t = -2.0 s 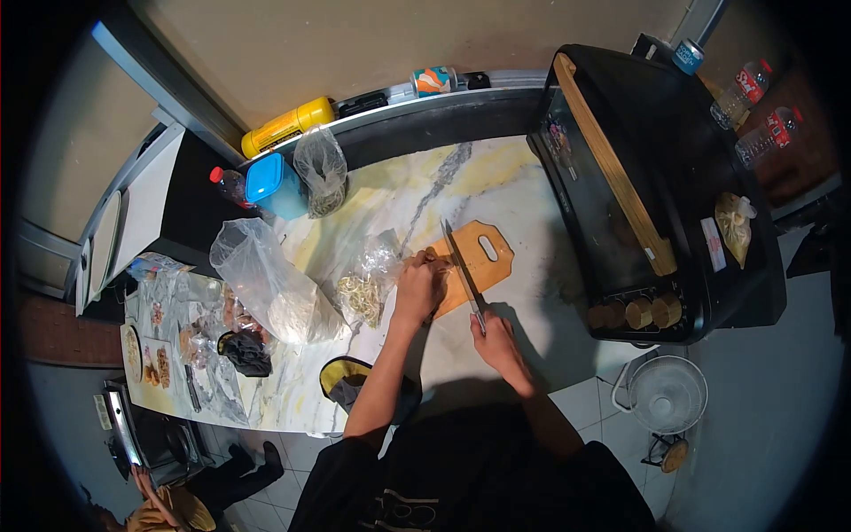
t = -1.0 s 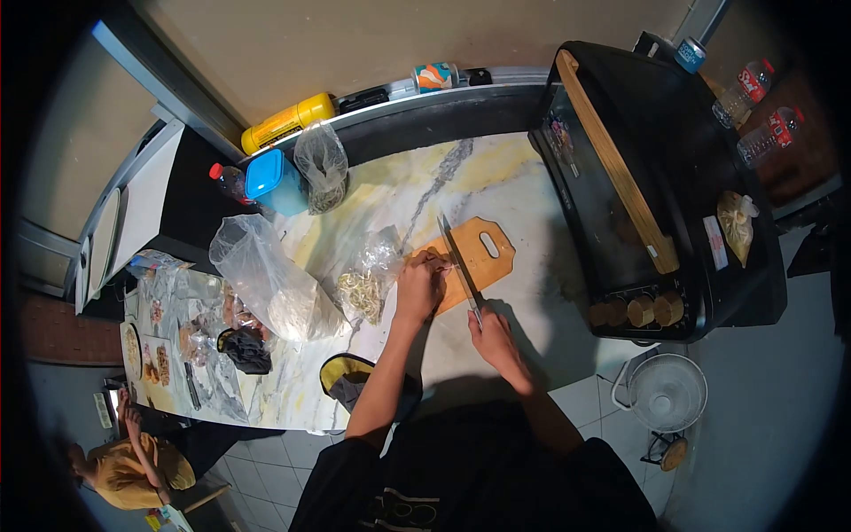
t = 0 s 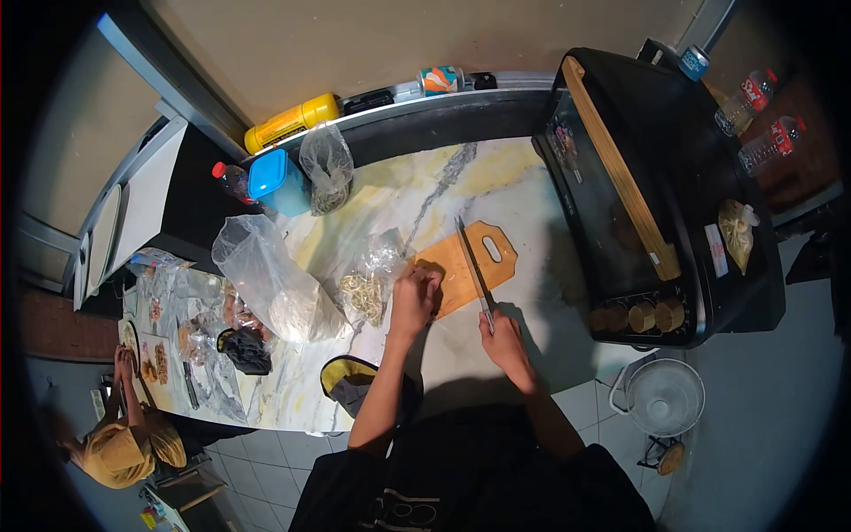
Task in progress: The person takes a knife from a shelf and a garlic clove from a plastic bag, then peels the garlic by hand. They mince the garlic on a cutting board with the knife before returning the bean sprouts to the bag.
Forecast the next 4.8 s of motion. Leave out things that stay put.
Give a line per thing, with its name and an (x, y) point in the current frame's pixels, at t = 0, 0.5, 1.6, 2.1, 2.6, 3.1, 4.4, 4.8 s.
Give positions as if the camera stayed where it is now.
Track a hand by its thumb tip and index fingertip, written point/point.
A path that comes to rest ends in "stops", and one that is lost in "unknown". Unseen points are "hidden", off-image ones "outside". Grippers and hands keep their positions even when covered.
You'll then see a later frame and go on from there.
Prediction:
clear plastic bag of bean sprouts: (367, 285) (367, 285) (367, 285) (367, 285) (374, 270) (371, 275) (376, 272) (375, 268)
left hand: (433, 278)/(435, 274) (433, 285)/(431, 278) (444, 283)/(442, 274) (392, 300)/(368, 281) (383, 302)/(365, 267) (373, 297)/(350, 259) (380, 297)/(360, 258) (381, 293)/(362, 254)
right hand: (482, 313)/(489, 318) (476, 314)/(484, 321) (479, 314)/(487, 321) (484, 311)/(493, 309) (487, 311)/(500, 306) (411, 279)/(402, 272) (390, 280)/(389, 277) (391, 261)/(391, 259)

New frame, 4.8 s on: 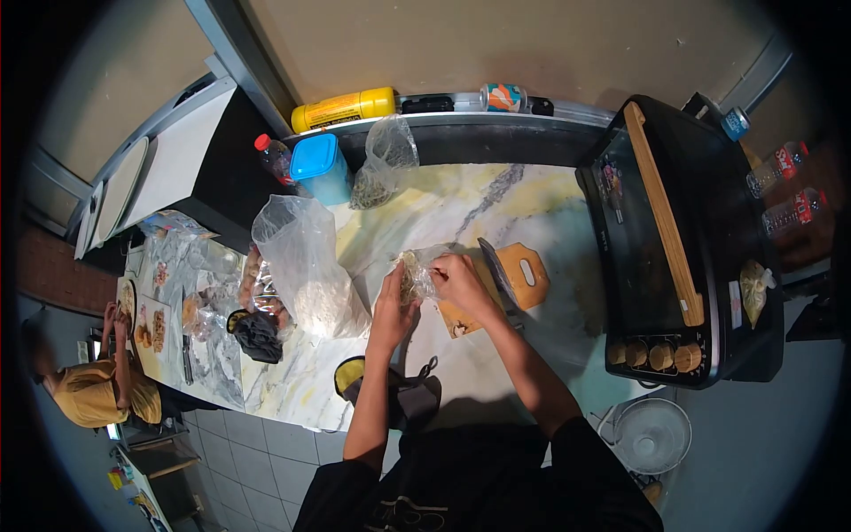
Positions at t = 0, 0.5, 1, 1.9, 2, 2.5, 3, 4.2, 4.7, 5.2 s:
clear plastic bag of bean sprouts: (416, 274) (419, 271) (426, 270) (387, 271) stops
small bunch of bean sprouts: hidden hidden (472, 266) (451, 281) (452, 282) (458, 278) (455, 281) (460, 279) (466, 278) (473, 281)
left hand: (415, 299)/(403, 257) (426, 291)/(421, 263) (403, 291)/(409, 264) (442, 299)/(434, 284) (443, 297)/(435, 280) (445, 293)/(446, 281) (450, 292)/(449, 274) (459, 283)/(449, 270) (466, 287)/(463, 272) (481, 279)/(483, 270)
right hand: (432, 270)/(431, 267) (447, 264)/(444, 264) (473, 259)/(470, 263) (453, 272)/(460, 276) (453, 270)/(460, 275) (465, 263)/(475, 270) (458, 270)/(471, 276) (490, 285)/(497, 292) (487, 283)/(493, 283) (512, 334)/(525, 323)

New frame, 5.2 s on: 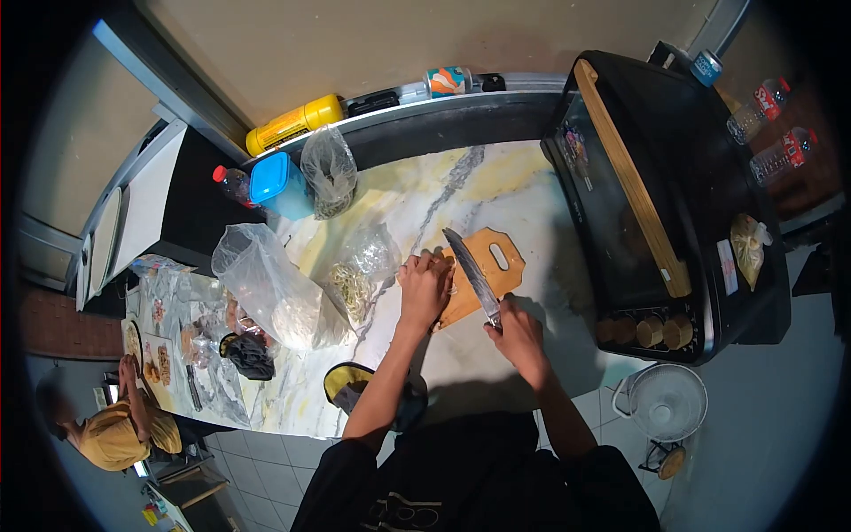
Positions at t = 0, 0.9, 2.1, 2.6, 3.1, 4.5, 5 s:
right hand: (490, 323)/(502, 310) (487, 309)/(494, 311) (479, 309)/(486, 310) (480, 309)/(488, 315) (481, 309)/(486, 317) (476, 312)/(481, 322) (474, 312)/(483, 320)

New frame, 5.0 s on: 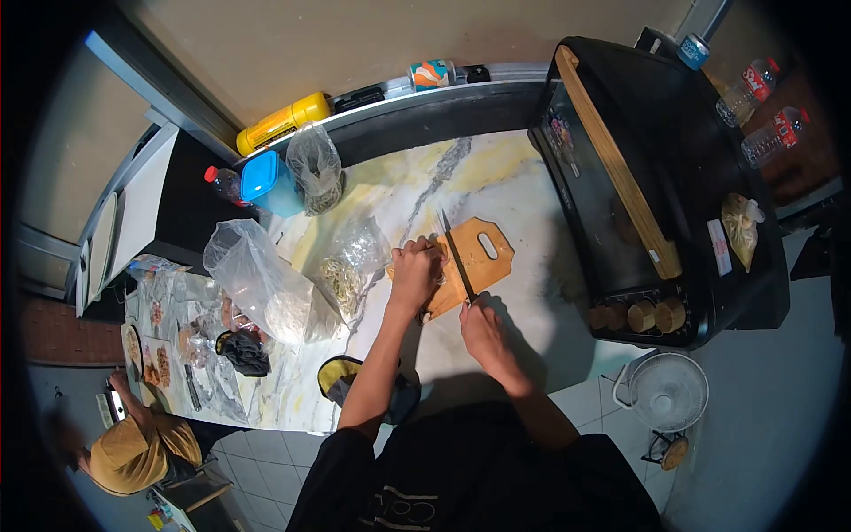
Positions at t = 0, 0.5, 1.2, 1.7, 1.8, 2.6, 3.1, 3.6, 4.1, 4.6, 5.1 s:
small bunch of bean sprouts: hidden hidden (427, 262) (415, 265) (414, 265) (417, 263) (417, 261) (431, 259) (445, 257) stops
left hand: (441, 261)/(440, 256) (435, 264)/(436, 260) (421, 273)/(426, 261) (409, 268)/(420, 253) (402, 263)/(412, 251) (415, 263)/(413, 258) (415, 260)/(415, 256) (430, 251)/(433, 245) (443, 261)/(445, 256) stops

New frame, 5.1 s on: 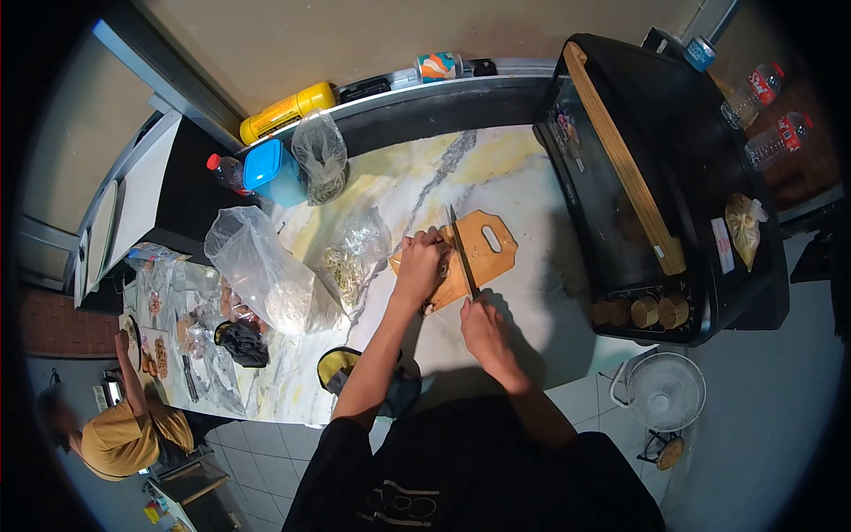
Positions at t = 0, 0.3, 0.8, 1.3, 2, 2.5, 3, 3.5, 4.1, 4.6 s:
small bunch of bean sprouts: (447, 251) (447, 250) (446, 248) (446, 249) (445, 247) (431, 253) (418, 258) (431, 251) (443, 256) (441, 258)
left hand: (446, 254)/(449, 248) (442, 254)/(448, 247) (442, 247)/(444, 239) (444, 251)/(445, 240) (442, 253)/(443, 241) (436, 269)/(441, 254) (406, 264)/(407, 248) (428, 254)/(430, 248) (441, 257)/(442, 249) (437, 256)/(432, 251)
right hand: (466, 298)/(475, 305) (472, 297)/(482, 305) (480, 295)/(487, 307) (466, 300)/(473, 311) (476, 305)/(486, 310) (481, 307)/(491, 314) (481, 308)/(491, 315) (481, 307)/(489, 313) (473, 296)/(482, 302) (466, 300)/(478, 303)

